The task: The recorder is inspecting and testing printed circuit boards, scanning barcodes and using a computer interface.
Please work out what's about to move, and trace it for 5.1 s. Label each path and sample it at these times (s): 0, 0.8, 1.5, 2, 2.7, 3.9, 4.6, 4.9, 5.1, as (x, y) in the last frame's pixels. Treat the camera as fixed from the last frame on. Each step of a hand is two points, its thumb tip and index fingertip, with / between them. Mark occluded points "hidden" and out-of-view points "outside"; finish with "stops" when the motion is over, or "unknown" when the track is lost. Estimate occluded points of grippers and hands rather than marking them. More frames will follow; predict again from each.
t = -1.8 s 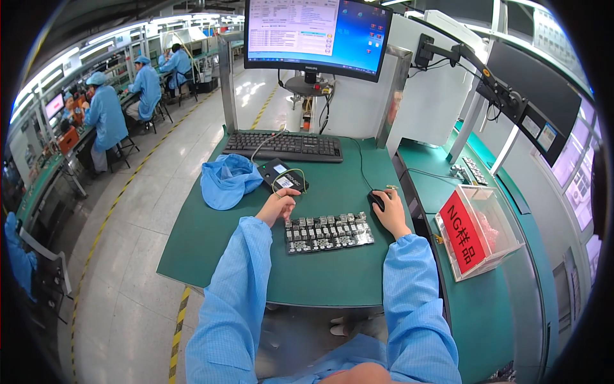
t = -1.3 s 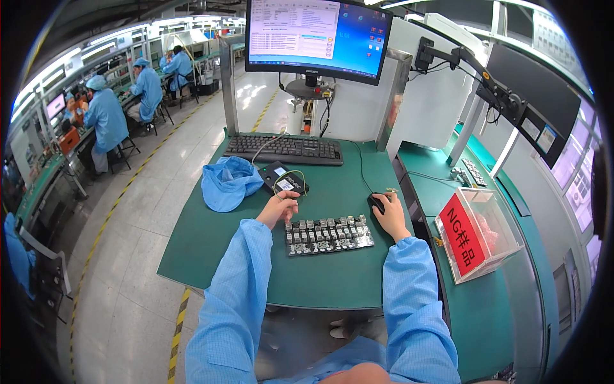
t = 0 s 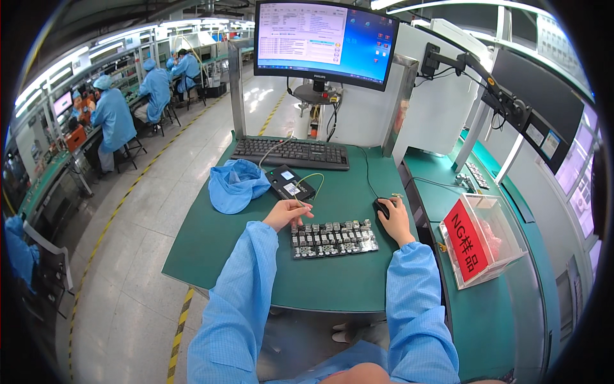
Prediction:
thin yellow test cable: (319, 174) (324, 175) (353, 192) stops
left hand: (306, 208)/(309, 208) (305, 204)/(310, 207) (349, 220)/(346, 220) (344, 223)/(342, 221) (345, 224)/(342, 222) stops

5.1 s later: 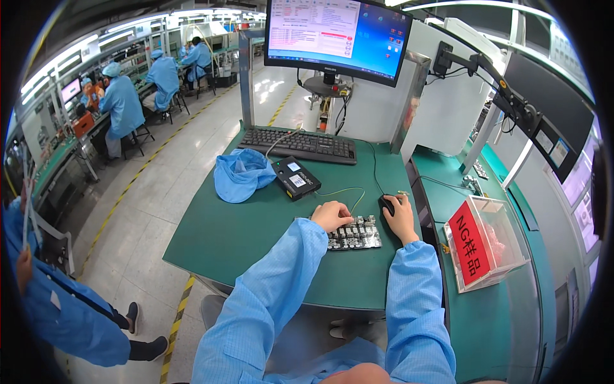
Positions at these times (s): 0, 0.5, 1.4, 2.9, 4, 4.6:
thin yellow test cable: (356, 188) (355, 188) (353, 189) (352, 187) (342, 174) (343, 179)
left hand: (351, 221)/(346, 219) (352, 221)/(347, 217) (356, 224)/(351, 220) (338, 217)/(335, 214) (339, 192)/(335, 190) (334, 198)/(331, 196)

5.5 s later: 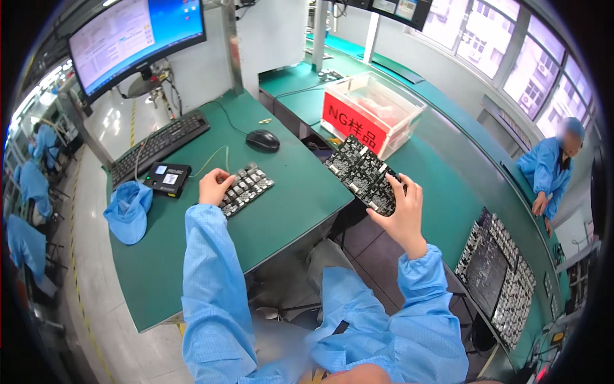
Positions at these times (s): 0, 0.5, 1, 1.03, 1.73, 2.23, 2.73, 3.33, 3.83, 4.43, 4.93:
thin yellow test cable: (221, 148) (218, 146) (211, 148) (213, 146) (210, 143) (198, 147) (214, 144) (216, 147) stops
dark circuit board panel: (363, 175) (443, 199) (442, 211) (442, 211) (442, 211) (442, 211) (442, 211) (442, 211) (442, 211) (439, 205) (427, 189)
dark circuit board panel: outside outside outside outside outside outside (532, 362) (427, 175) (403, 162) (400, 172) (400, 172)
left hand: (233, 178)/(227, 178) (224, 175)/(218, 177) (215, 170)/(211, 172) (216, 168)/(212, 170) (211, 161)/(209, 161) (202, 167)/(199, 167) (215, 169)/(211, 170) (222, 172)/(218, 173) stops
right hand: (377, 210)/(395, 177) (429, 213)/(456, 208) (515, 258)/(533, 255) (527, 280)/(543, 278) outside outside (523, 360)/(527, 376) (431, 161)/(429, 170) (384, 168)/(402, 168) (431, 197)/(443, 191) (422, 193)/(434, 184)

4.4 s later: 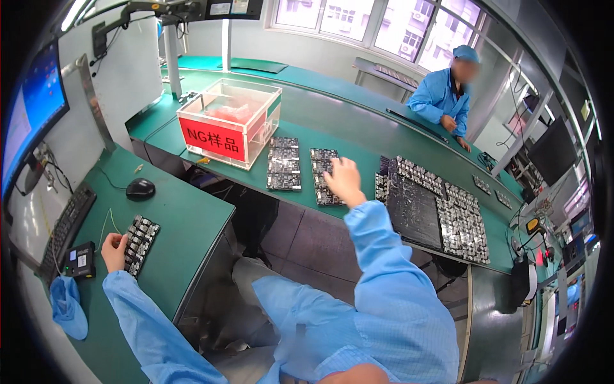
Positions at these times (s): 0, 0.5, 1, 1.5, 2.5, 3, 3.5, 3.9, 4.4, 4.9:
dark circuit board panel: (327, 177) (313, 167) (304, 170) stops
left hand: (123, 238)/(119, 242) (124, 239)/(120, 243) (128, 240)/(123, 242) (134, 234)/(130, 235) stops
right hand: (319, 172)/(330, 161) (312, 172)/(321, 158) (308, 175)/(315, 161) (228, 170)/(225, 146) (134, 194)/(131, 179) (139, 199)/(131, 186) (139, 197)/(132, 185) (139, 198)/(133, 188) (140, 178)/(139, 175) (137, 193)/(131, 180)

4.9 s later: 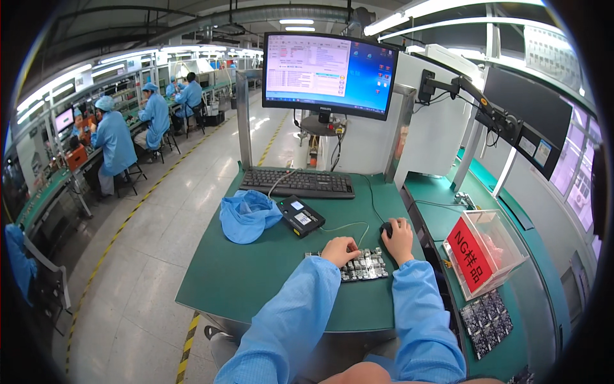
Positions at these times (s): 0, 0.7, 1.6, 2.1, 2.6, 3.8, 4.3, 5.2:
left hand: (358, 254)/(353, 252) (360, 255)/(354, 253) (358, 249)/(350, 248) (371, 252)/(364, 251) (374, 256)/(366, 254) stops

